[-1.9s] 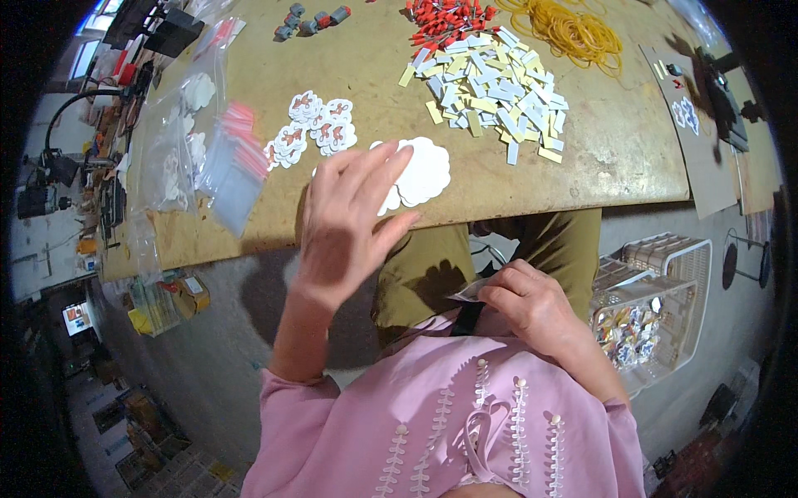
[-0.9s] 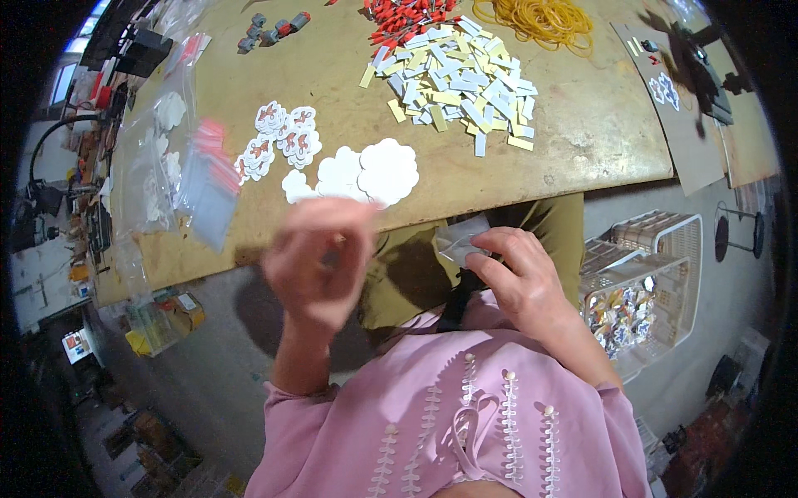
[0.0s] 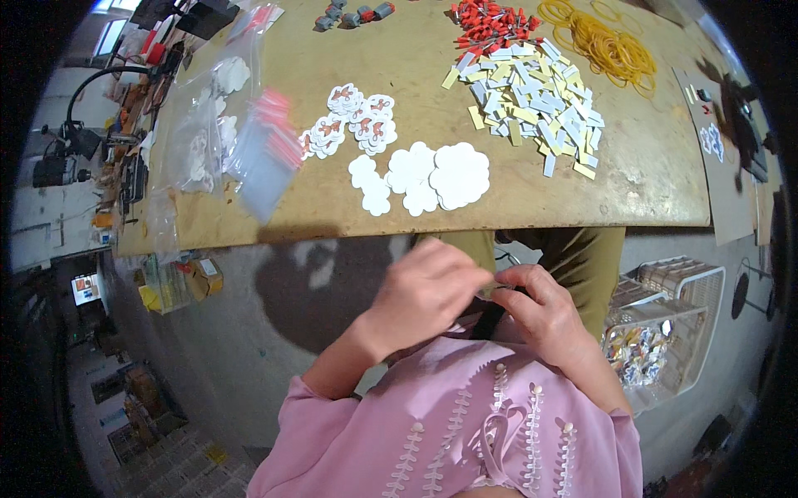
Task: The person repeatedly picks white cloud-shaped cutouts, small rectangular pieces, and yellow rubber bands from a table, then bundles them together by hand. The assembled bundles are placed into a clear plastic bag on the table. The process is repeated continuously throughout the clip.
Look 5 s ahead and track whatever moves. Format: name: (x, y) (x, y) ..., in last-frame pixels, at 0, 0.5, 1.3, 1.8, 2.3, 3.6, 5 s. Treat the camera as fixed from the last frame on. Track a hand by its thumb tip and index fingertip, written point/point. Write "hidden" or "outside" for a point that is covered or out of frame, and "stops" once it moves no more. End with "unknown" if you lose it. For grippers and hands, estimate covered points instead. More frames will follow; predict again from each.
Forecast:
small clear zip bag: (489, 293) (490, 282) (488, 280) (500, 275) (525, 292) (544, 264) (566, 257)
small white cloud cutout: (377, 202) (380, 203) (492, 282) hidden hidden hidden hidden
left hand: (466, 277)/(476, 268) (391, 237)/(380, 203) (462, 289)/(462, 279) (483, 301)/(496, 285) (556, 192)/(574, 176) (526, 266)/(544, 246) (536, 166)/(535, 155)
right hand: (510, 311)/(500, 292) (515, 304)/(504, 288) (503, 312)/(500, 292) (508, 313)/(509, 291) (533, 313)/(533, 292) (540, 291)/(548, 273) (572, 291)/(579, 273)

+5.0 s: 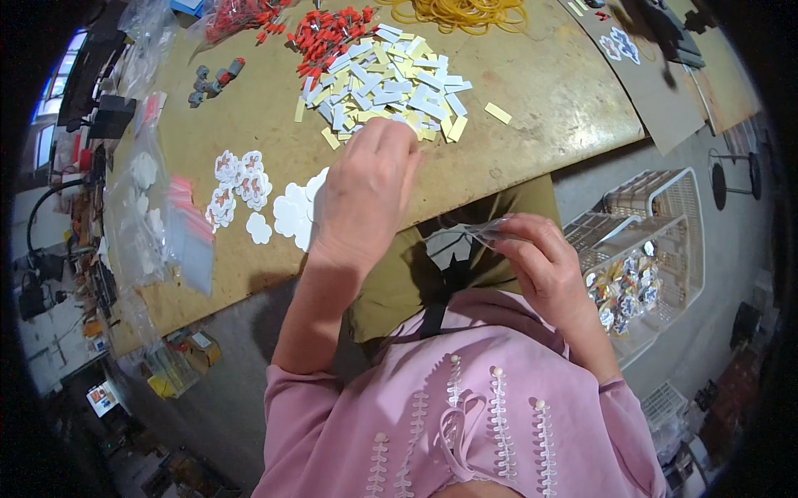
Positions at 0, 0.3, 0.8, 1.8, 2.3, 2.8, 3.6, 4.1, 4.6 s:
small clear zip bag: (484, 233) (458, 228) (446, 248) (455, 246) (445, 248) (455, 242) (448, 245) (455, 242) (461, 250)
grey and red switch: (236, 66) (236, 66) (236, 66) (431, 249) hidden hidden hidden hidden hidden
red-capped pin: hidden hidden hidden hidden hidden (287, 51) (286, 67) (292, 56) (255, 66)
left hand: (413, 157)/(407, 147) (449, 253)/(453, 238) (352, 224)/(352, 210) (419, 257)/(433, 232) (299, 47)/(293, 36) (283, 55)/(281, 53) (277, 71)/(275, 64) (276, 71)/(270, 69) (439, 237)/(439, 227)
right hand: (504, 265)/(503, 245) (475, 274)/(472, 251) (477, 281)/(467, 257) (454, 278)/(443, 252) (479, 279)/(464, 265) (483, 270)/(476, 256) (477, 269)/(469, 258) (478, 272)/(475, 256) (468, 268)/(463, 254)

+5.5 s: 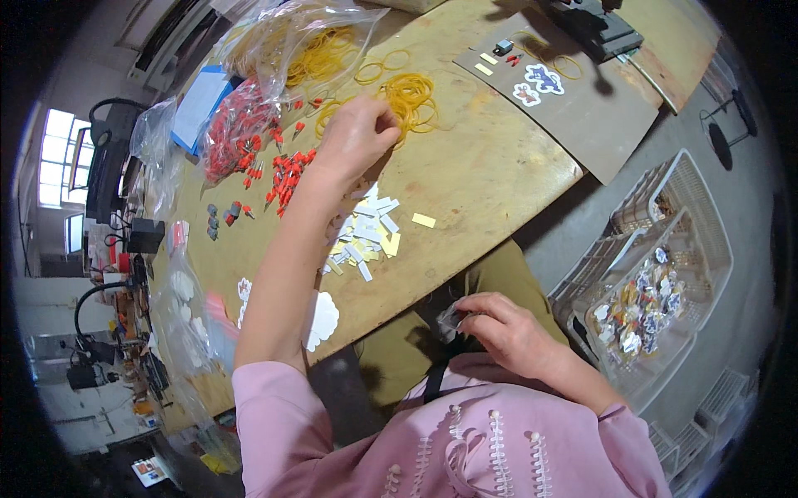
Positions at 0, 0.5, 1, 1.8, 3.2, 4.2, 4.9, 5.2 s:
small clear zip bag: (449, 321) (447, 324) (442, 327) hidden (426, 332) (424, 349) (413, 347) (417, 342)
yellow rubber band: (399, 132) (380, 164) (403, 199) (383, 175) (419, 296) (425, 347) hidden hidden
left hand: (391, 131)/(387, 121) (365, 151)/(367, 145) (382, 193)/(394, 196) (377, 171)/(383, 149) (384, 290)/(389, 273) (411, 381)/(408, 358) (413, 363)/(405, 342) (416, 353)/(409, 343)

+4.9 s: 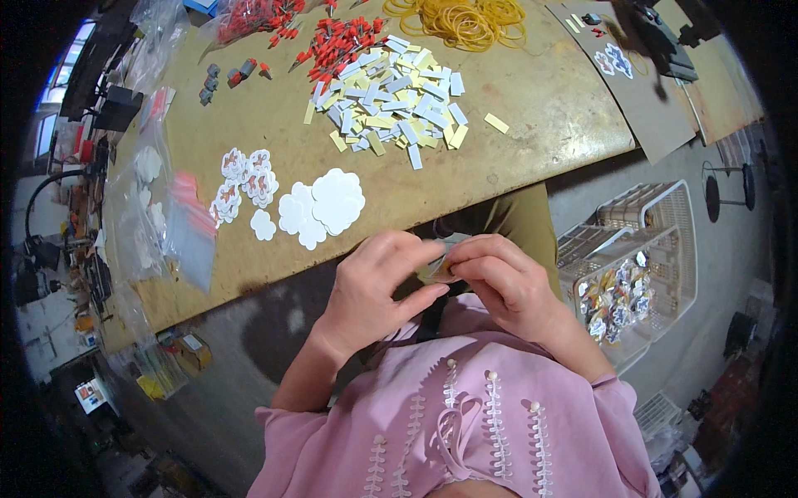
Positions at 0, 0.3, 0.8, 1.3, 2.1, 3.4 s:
small clear zip bag: (441, 264) (449, 258) (457, 271) (460, 272) (456, 262) (638, 262)
left hand: (434, 284)/(434, 256) (443, 272)/(439, 259) (440, 267)/(440, 264) (444, 267)/(447, 265) (451, 263)/(448, 260) (203, 248)/(200, 253)
right hand: (464, 279)/(460, 270) (466, 272)/(466, 261) (462, 281)/(457, 267) (473, 281)/(461, 270) (464, 263)/(460, 254) (635, 259)/(636, 264)

